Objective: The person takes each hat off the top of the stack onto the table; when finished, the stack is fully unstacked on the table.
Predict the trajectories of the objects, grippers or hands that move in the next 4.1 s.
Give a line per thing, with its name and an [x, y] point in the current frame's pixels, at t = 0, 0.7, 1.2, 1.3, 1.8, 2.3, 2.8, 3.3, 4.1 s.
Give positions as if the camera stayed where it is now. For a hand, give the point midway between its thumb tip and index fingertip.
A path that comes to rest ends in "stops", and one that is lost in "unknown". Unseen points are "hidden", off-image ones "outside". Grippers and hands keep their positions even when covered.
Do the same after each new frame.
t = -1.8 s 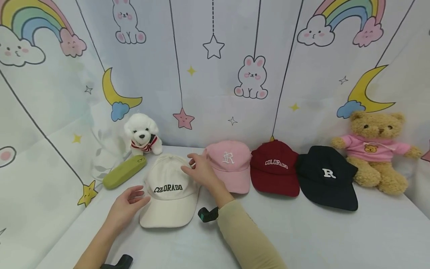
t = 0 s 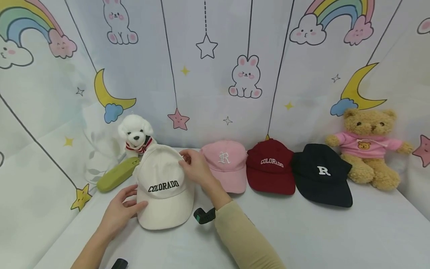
white Colorado baseball cap: [165, 188] [167, 185] [168, 180] [168, 179] [171, 174] [172, 171] [173, 169] stops
left hand: [142, 194] [145, 191] [147, 186] [149, 185] [152, 180] [155, 176] [157, 173] [157, 172] [160, 173]
right hand: [180, 158] [182, 155] [184, 153] [185, 152] [188, 148] [191, 147] [192, 146] [191, 145] [192, 151]

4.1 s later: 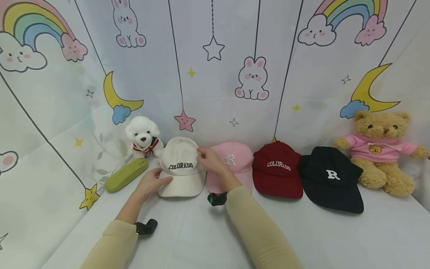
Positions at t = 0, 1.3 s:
left hand: [167, 174] [163, 164]
right hand: [198, 152] [200, 142]

